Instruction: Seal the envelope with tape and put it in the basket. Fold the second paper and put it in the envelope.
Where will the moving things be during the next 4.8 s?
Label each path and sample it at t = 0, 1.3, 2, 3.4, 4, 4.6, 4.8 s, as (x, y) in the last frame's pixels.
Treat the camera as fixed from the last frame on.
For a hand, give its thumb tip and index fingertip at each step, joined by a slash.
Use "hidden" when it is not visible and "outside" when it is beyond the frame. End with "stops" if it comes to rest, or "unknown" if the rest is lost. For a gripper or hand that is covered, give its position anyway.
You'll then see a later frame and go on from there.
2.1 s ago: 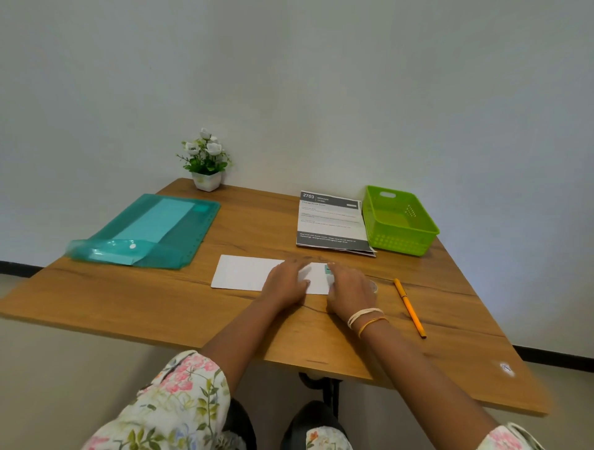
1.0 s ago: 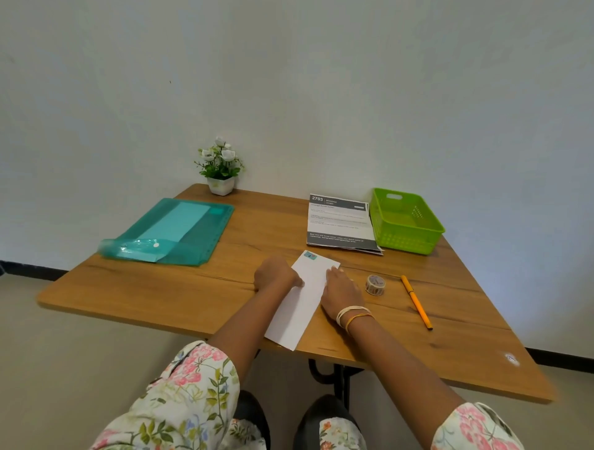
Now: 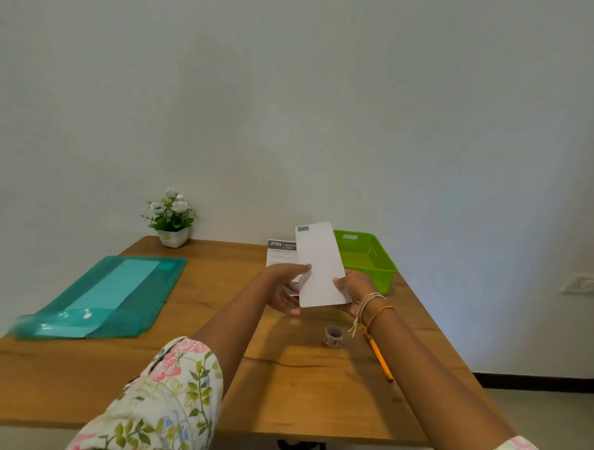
white envelope with teal stamp: (319, 264) (352, 260) (356, 265) stops
printed paper sheet headed 2793: (283, 254) (283, 254) (283, 254) (236, 310) (245, 326) (247, 326) (252, 324)
left hand: (313, 272)/(302, 292) (331, 260)/(328, 263) (247, 302)/(246, 293) (174, 305)/(162, 296) (187, 327)/(185, 327) (184, 310)/(187, 337) (191, 310)/(196, 331)
right hand: (333, 281)/(333, 277) (366, 257)/(368, 265) (281, 294)/(283, 289) (288, 338)/(279, 338) (269, 329)/(264, 318) (242, 351)/(244, 334) (238, 351)/(241, 334)

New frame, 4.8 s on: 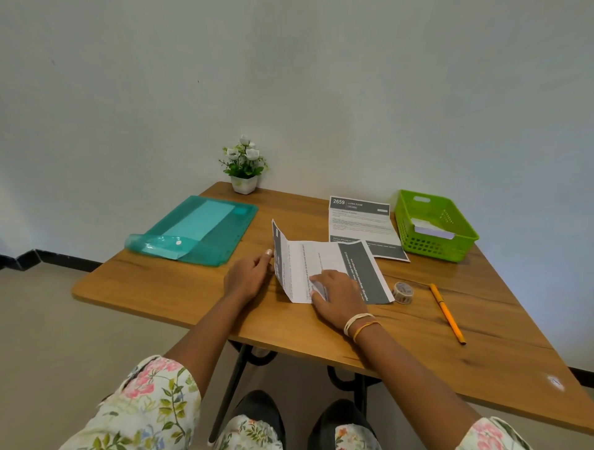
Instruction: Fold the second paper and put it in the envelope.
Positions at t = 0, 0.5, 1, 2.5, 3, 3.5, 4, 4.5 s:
left hand: (269, 249)/(271, 268) (300, 266)/(300, 255) (304, 276)/(300, 261) (325, 275)/(322, 261) (306, 261)/(305, 241) (318, 274)/(324, 262) (321, 279)/(321, 268) (317, 279)/(317, 261)
right hand: (309, 291)/(311, 277) (322, 289)/(322, 276) (318, 285)/(320, 275) (341, 282)/(347, 275) (330, 284)/(333, 269) (351, 286)/(364, 270) (340, 276)/(345, 256) (332, 278)/(336, 263)

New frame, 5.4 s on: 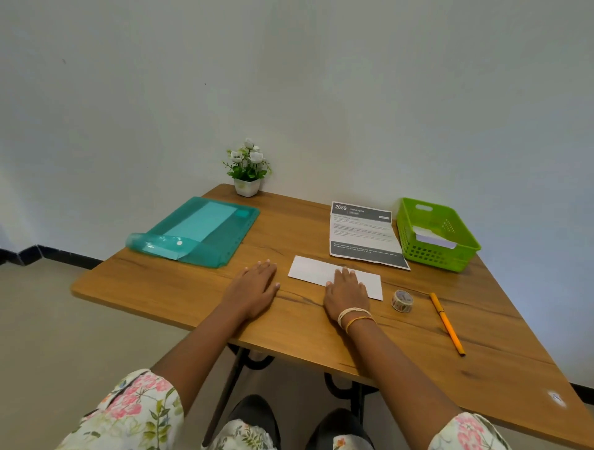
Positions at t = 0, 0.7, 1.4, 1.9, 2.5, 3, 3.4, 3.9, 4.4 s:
teal plastic folder: (199, 231) (203, 228) (233, 239) (239, 246) (245, 246) stops
stack of white envelopes: (200, 225) (200, 225) (200, 225) (200, 225) (224, 238) (227, 250) (226, 250) (228, 250) (220, 245)
left hand: (277, 280)/(275, 260) (218, 267)/(218, 251) (211, 254)/(215, 251) (209, 271)/(213, 262) (209, 260)/(212, 260) (214, 264)/(219, 261) (215, 264)/(218, 261) (221, 276)/(233, 269) (219, 264)/(220, 261)
right hand: (330, 280)/(339, 266) (223, 250)/(229, 237) (278, 275)/(270, 268) (262, 271)/(266, 270) (249, 278)/(250, 274) (265, 242)/(259, 232) (264, 279)/(260, 277) (272, 279)/(268, 278) (259, 273)/(260, 272)

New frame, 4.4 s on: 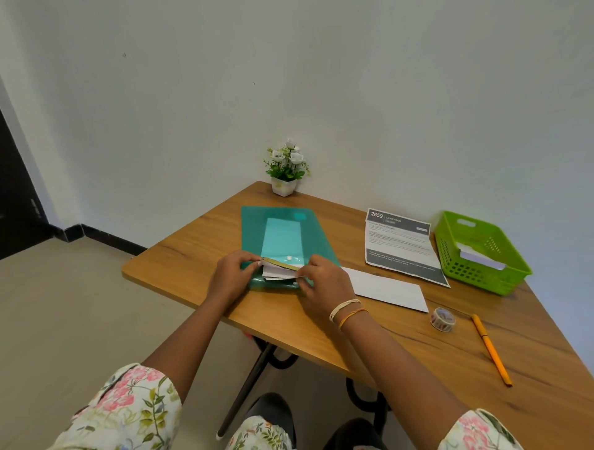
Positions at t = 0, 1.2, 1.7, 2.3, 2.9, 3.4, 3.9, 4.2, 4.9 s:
teal plastic folder: (284, 244) (274, 241) (279, 238) (277, 235) (263, 231) (257, 224) stops
white envelope with yellow flap strip: (281, 263) (306, 241) (339, 199) (339, 252) (326, 249) (312, 244) (317, 246) stops
stack of white envelopes: (282, 246) (279, 223) stops
left hand: (259, 261)/(259, 258) (266, 271)/(263, 257) (259, 256)/(262, 252) (301, 270)/(295, 247) (300, 258)/(290, 242) (312, 267)/(305, 260) (318, 271)/(314, 260) (320, 271)/(317, 264) (314, 266)/(316, 261)
right hand: (299, 274)/(298, 273) (335, 226)/(333, 222) (394, 217)/(395, 224) (348, 279)/(353, 272) (327, 274)/(325, 277) (343, 273)/(348, 272) (357, 277)/(362, 272) (352, 279)/(355, 272) (321, 270)/(321, 268)

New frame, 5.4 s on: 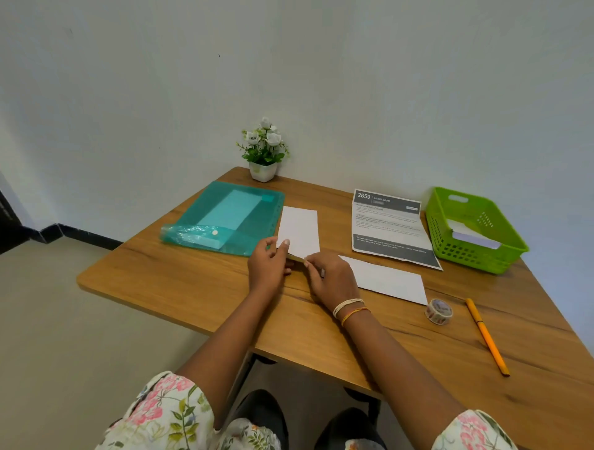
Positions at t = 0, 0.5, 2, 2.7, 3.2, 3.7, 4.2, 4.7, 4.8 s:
printed paper sheet headed 2793: (383, 279) (383, 279) (383, 279) (383, 279) (356, 268) (355, 283) (355, 292) (337, 318) (337, 315)
white envelope with yellow flap strip: (299, 233) (299, 233) (297, 250) (293, 243) (287, 239) (288, 241) (284, 240) stops
left hand: (285, 241)/(277, 238) (294, 264)/(283, 235) (290, 235)/(304, 245) (305, 244)/(307, 244) (289, 225)/(302, 239) (281, 224)/(305, 236) (278, 224)/(302, 237) (269, 224)/(300, 238) (271, 224)/(298, 236)
right hand: (308, 263)/(306, 260) (300, 265)/(303, 253) (298, 277)/(299, 264) (297, 277)/(304, 261) (347, 282)/(359, 255) (328, 273)/(357, 260) (341, 276)/(344, 269) (332, 314)/(312, 311) (328, 309)/(312, 307)

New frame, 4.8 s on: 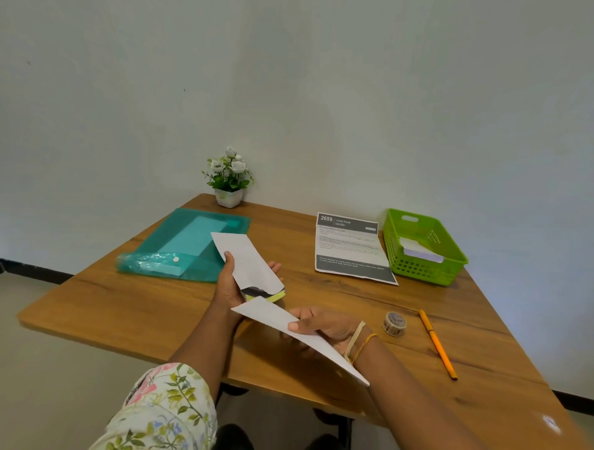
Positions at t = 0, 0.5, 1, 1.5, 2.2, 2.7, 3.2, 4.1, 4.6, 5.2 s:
printed paper sheet headed 2793: (295, 332) (294, 322) (284, 337) (274, 305) (270, 297) (263, 292) hidden hidden hidden hidden
white envelope with yellow flap strip: (247, 264) (247, 263) (246, 263) (242, 262) (243, 264) (245, 264) (247, 263) (292, 277) (290, 273) (289, 272)
left hand: (234, 249)/(263, 259) (233, 248)/(264, 259) (235, 249)/(265, 259) (232, 251)/(262, 261) (240, 250)/(263, 262) (240, 249)/(262, 261) (243, 249)/(265, 262) (285, 275)/(258, 260) (322, 306)/(319, 296) (321, 308)/(322, 301)
right hand: (287, 328)/(274, 328) (284, 318)/(285, 321) (267, 306)/(276, 313) (269, 298)/(273, 304) (274, 299)/(278, 296) (264, 297)/(286, 280) (266, 288)/(288, 281) (330, 305)/(330, 298) (341, 299)/(336, 295) (325, 308)/(323, 300)

